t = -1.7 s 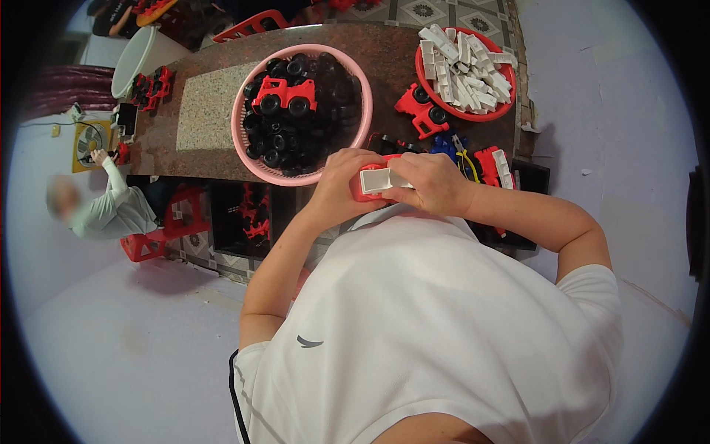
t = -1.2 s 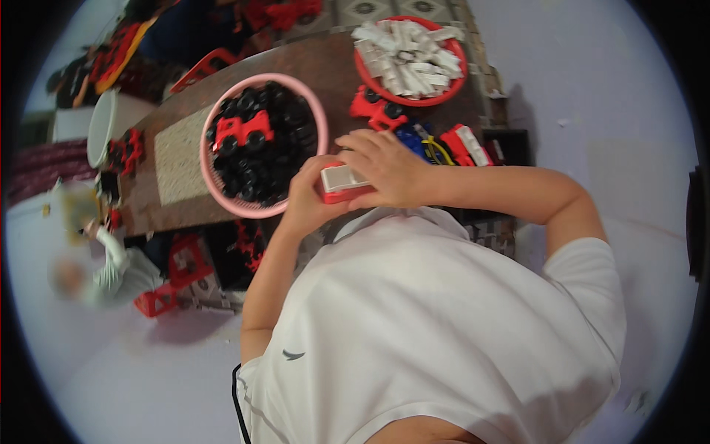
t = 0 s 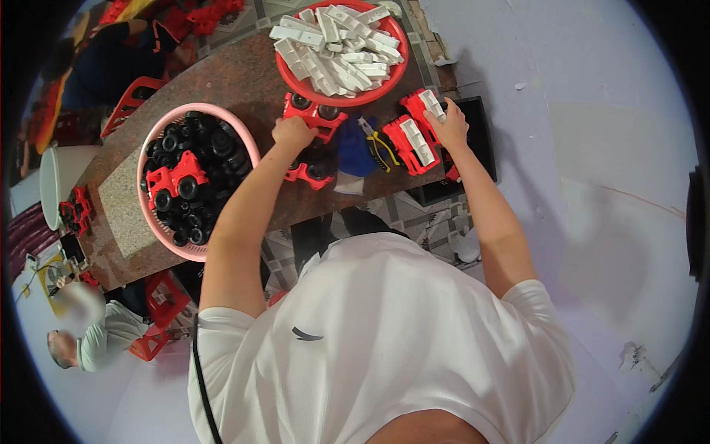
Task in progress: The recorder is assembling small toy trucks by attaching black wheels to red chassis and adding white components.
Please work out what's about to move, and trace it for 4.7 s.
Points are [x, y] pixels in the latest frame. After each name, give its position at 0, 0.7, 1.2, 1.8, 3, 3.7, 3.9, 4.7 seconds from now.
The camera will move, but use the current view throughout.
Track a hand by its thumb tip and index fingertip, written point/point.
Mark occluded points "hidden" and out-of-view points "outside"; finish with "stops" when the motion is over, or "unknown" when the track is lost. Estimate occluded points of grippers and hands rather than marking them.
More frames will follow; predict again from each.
red toy truck with black wheels: [314, 115] [309, 118] [316, 162] [291, 198] [316, 230] [311, 233] [309, 230] [302, 270]
white plastic toy ladder: hidden hidden hidden [347, 68] [309, 190] [300, 189] [295, 188] [313, 239]
left hand: [315, 132]/[297, 126] [303, 173]/[290, 157] [297, 178]/[266, 140] [282, 211]/[265, 181] [324, 236]/[298, 209] [321, 235]/[298, 208] [313, 232]/[294, 205] [330, 255]/[314, 224]
right hand: [428, 111]/[447, 101] [320, 135]/[339, 110] [347, 153]/[340, 171] [345, 71]/[354, 69] [314, 195]/[326, 195] [305, 193]/[319, 189] [302, 192]/[315, 184] [327, 264]/[328, 232]

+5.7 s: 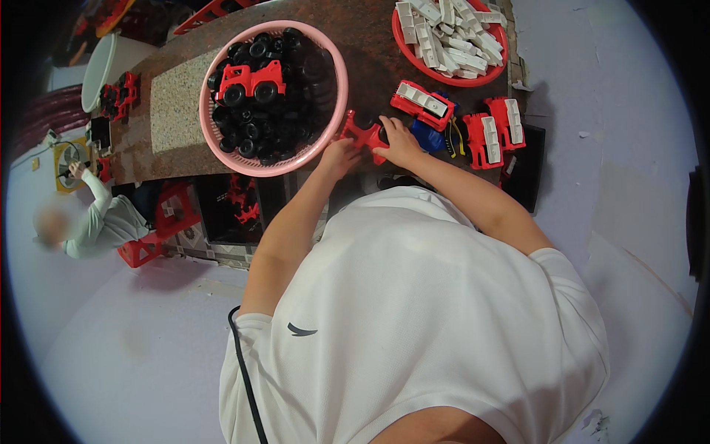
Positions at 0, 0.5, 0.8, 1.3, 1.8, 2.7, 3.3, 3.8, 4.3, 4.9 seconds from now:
red toy truck with black wheels: [365, 137] [382, 105] [342, 100] [349, 120] [393, 138] [389, 176] [389, 172] [383, 169] [376, 160] [377, 166]
white plastic toy ladder: hidden hidden hidden [426, 37] [403, 105] [375, 145] [386, 143] [379, 140] [378, 165] [383, 163]
left hand: [353, 139]/[349, 132] [376, 143]/[339, 111] [334, 116]/[318, 105] [341, 138]/[319, 117] [385, 154]/[374, 112] [382, 189]/[372, 153] [381, 188]/[371, 149] [380, 185]/[367, 152] [370, 184]/[372, 145] [376, 185]/[383, 147]
right hand: [378, 149]/[384, 118] [391, 117]/[386, 108] [397, 106]/[397, 104] [423, 45]/[439, 39] [416, 116]/[414, 106] [391, 148]/[405, 147] [400, 150]/[411, 152] [391, 154]/[406, 143] [387, 184]/[387, 152] [396, 180]/[408, 154]

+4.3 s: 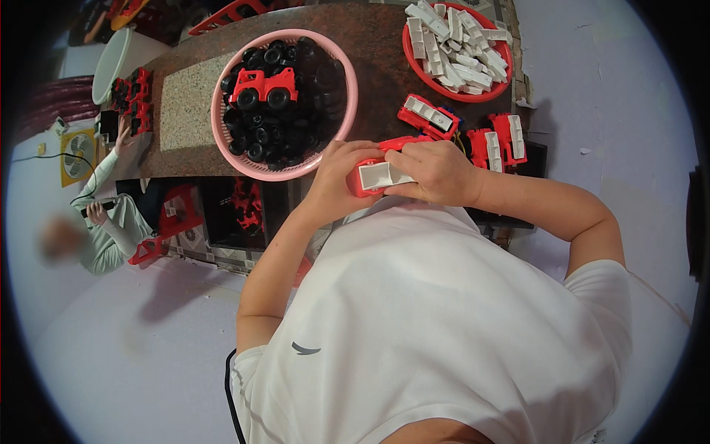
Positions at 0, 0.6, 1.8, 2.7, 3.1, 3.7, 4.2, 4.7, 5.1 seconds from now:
red toy truck with black wheels: [383, 170] [383, 177] [390, 134] stops
red toy truck with black wheels: [264, 88] [264, 88] [316, 101] [345, 151] [393, 152] [412, 166] [374, 167] [386, 177] [382, 181]
white plastic toy ladder: [385, 174] [390, 174] [387, 132] stops
white plastic toy ladder: hidden hidden hidden [469, 58] [411, 95] [411, 108] [376, 129] [381, 151] [376, 154]
left hand: [376, 193]/[380, 155] [382, 194]/[390, 158] [317, 121]/[285, 92] [323, 158]/[314, 133] [373, 167]/[367, 127] [391, 185]/[396, 135] [366, 181]/[357, 140] [380, 194]/[372, 154] [381, 194]/[369, 161]
right hand: [394, 192]/[394, 161] [402, 189]/[414, 165] [346, 122]/[344, 120] [470, 60]/[472, 61] [417, 80]/[433, 86] [410, 132]/[385, 97] [383, 132]/[382, 130] [388, 150]/[400, 163] [384, 160]/[397, 160]

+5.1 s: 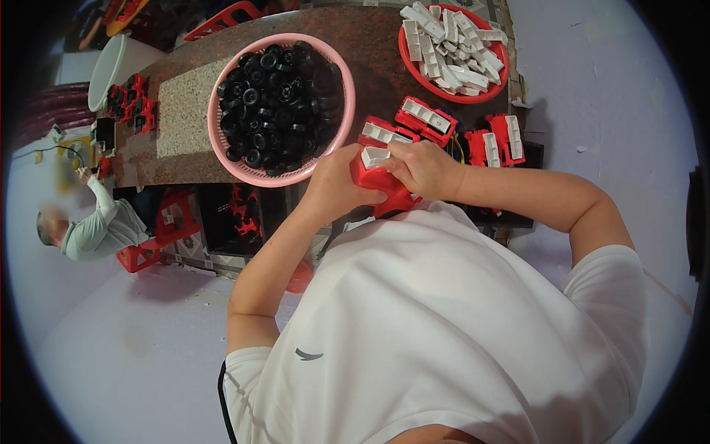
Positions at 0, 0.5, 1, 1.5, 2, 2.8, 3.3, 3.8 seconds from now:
red toy truck with black wheels: [383, 184] [370, 197] [346, 186] [333, 147] [343, 144] [351, 155] [313, 176] [339, 181]
white plastic toy ladder: [376, 157] [373, 204] [350, 181] [319, 123] [331, 120] [371, 136] [343, 182] [362, 203]
yellow-and-black pliers: [456, 149] [456, 149] [456, 149] [448, 142] [444, 127] [411, 169] [380, 196] [384, 237]
left hand: [381, 197]/[369, 164] [369, 220]/[367, 188] [368, 204]/[356, 168] [325, 146]/[317, 130] [335, 144]/[327, 130] [335, 159]/[361, 119] [295, 190]/[359, 167] [331, 202]/[380, 207]
right hand: [384, 163]/[397, 162] [378, 224]/[392, 197] [360, 205]/[347, 158] [445, 158]/[448, 155] [441, 135]/[449, 140] [407, 195]/[404, 182] [379, 228]/[375, 209] [367, 262]/[377, 255]

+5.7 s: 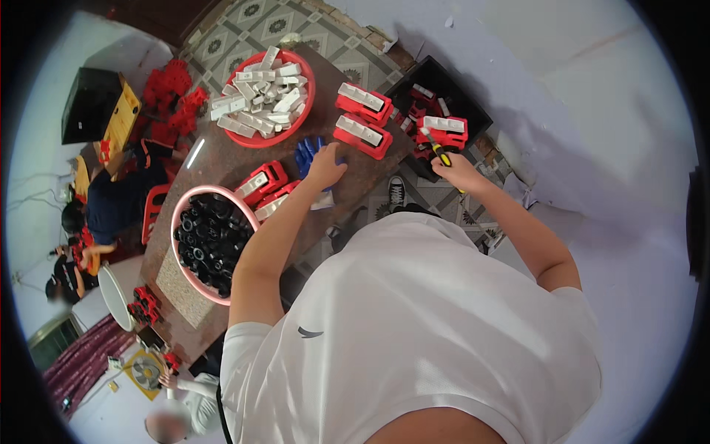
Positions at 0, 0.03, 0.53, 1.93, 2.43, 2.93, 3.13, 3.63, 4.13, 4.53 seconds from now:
red toy truck with white ladder: [362, 135] [362, 135] [360, 133] [357, 157] [339, 120] [381, 98] [423, 88] hidden hidden hidden
yellow-and-black pliers: [437, 150] [430, 147] [396, 104] [387, 138] [395, 145] [421, 148] [444, 131] [392, 142] [448, 178] [457, 187]
left hand: [343, 164]/[338, 142] [347, 164]/[340, 144] [360, 158]/[355, 152] [332, 138]/[345, 156] [326, 132]/[306, 120] [362, 120]/[333, 100] [356, 118]/[327, 115] [374, 114]/[367, 111] [369, 151]/[355, 123] [372, 152]/[358, 125]
right hand: [429, 166]/[431, 167] [428, 163]/[429, 161] [379, 132]/[379, 119] [408, 147]/[403, 139] [414, 164]/[393, 155] [421, 164]/[427, 165] [438, 142]/[442, 145] [392, 154]/[397, 150] [450, 186]/[453, 188] [454, 195]/[460, 196]

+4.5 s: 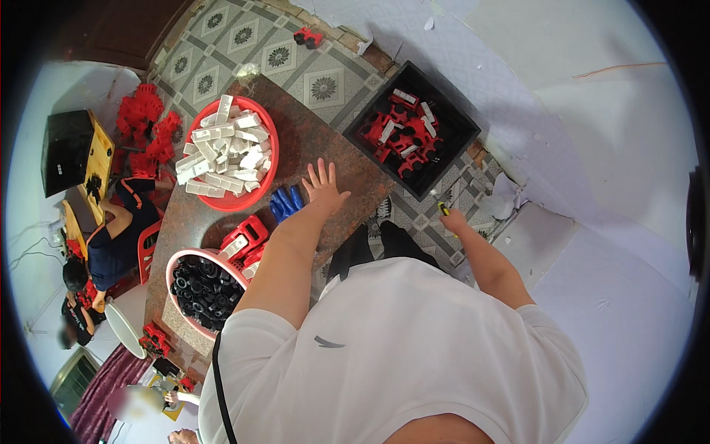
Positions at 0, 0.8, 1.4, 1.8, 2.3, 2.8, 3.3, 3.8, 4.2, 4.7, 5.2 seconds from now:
red toy truck with black wheels: [254, 263] [254, 263] [272, 261] [293, 266] [317, 262] [304, 271] [301, 275] [312, 285] [310, 295] [305, 287] [304, 261]
white plastic toy ladder: [252, 269] [252, 269] [266, 267] [294, 273] [322, 254] [324, 257] [320, 262] [333, 277] [333, 288] [327, 278] [316, 256]
yellow-and-black pliers: [443, 206] [447, 192] [355, 170] [305, 212] [316, 200] [355, 209] [352, 209] [362, 223] [363, 225] [359, 226] [340, 227]
left hand: [348, 191]/[330, 163] [353, 199]/[352, 192] [261, 252]/[269, 245] [300, 247]/[270, 240] [296, 252]/[302, 228] [299, 253]/[289, 236] [298, 255]/[284, 238] [309, 262]/[297, 242] [312, 270]/[297, 248] [295, 259]/[286, 238] [289, 236]/[283, 229]
right hand: [440, 216]/[446, 216] [452, 205]/[457, 198] [362, 185]/[366, 180] [306, 228]/[312, 226] [318, 220]/[311, 216] [377, 224]/[362, 214] [376, 223]/[362, 213] [385, 237]/[366, 228] [387, 239]/[369, 232] [381, 245]/[371, 230] [365, 225]/[348, 217]

